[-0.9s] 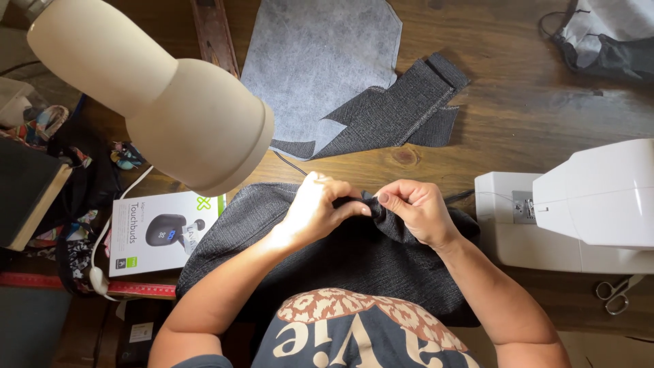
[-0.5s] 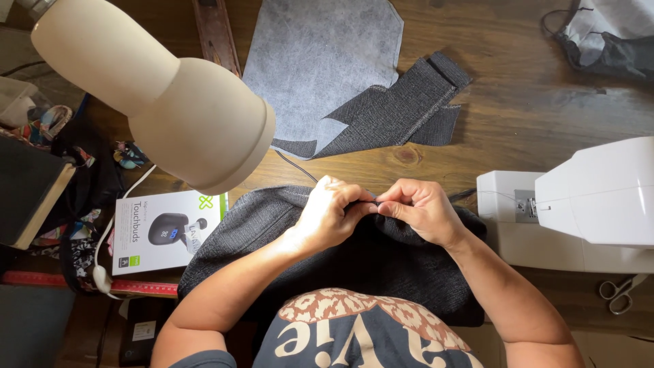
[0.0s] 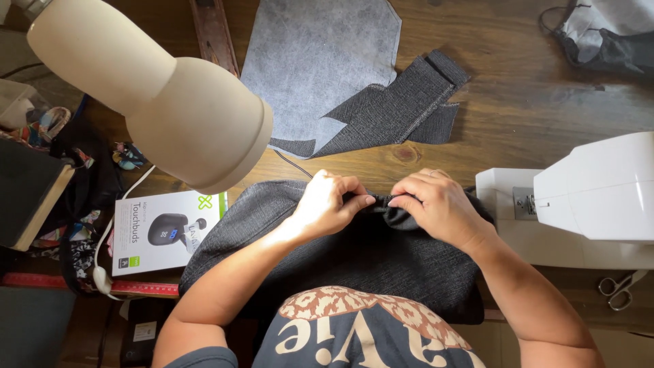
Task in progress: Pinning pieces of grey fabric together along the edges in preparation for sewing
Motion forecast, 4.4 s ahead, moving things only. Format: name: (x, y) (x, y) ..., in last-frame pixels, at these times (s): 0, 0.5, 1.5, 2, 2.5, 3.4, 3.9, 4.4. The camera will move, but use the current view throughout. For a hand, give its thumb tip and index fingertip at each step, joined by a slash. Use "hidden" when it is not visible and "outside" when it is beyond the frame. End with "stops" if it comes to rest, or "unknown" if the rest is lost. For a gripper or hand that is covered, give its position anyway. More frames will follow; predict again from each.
left hand: (370, 199)/(364, 199) (369, 207)/(368, 206) (364, 197)/(361, 195) (354, 196)/(351, 199) (361, 199)/(362, 203) (351, 198)/(347, 196) (360, 207)/(356, 195) (350, 223)/(346, 216)
right hand: (389, 200)/(392, 191) (371, 207)/(373, 205) (368, 192)/(368, 189) (401, 190)/(405, 193) (372, 203)/(374, 201) (365, 199)/(363, 205) (360, 213)/(361, 196) (357, 230)/(358, 218)

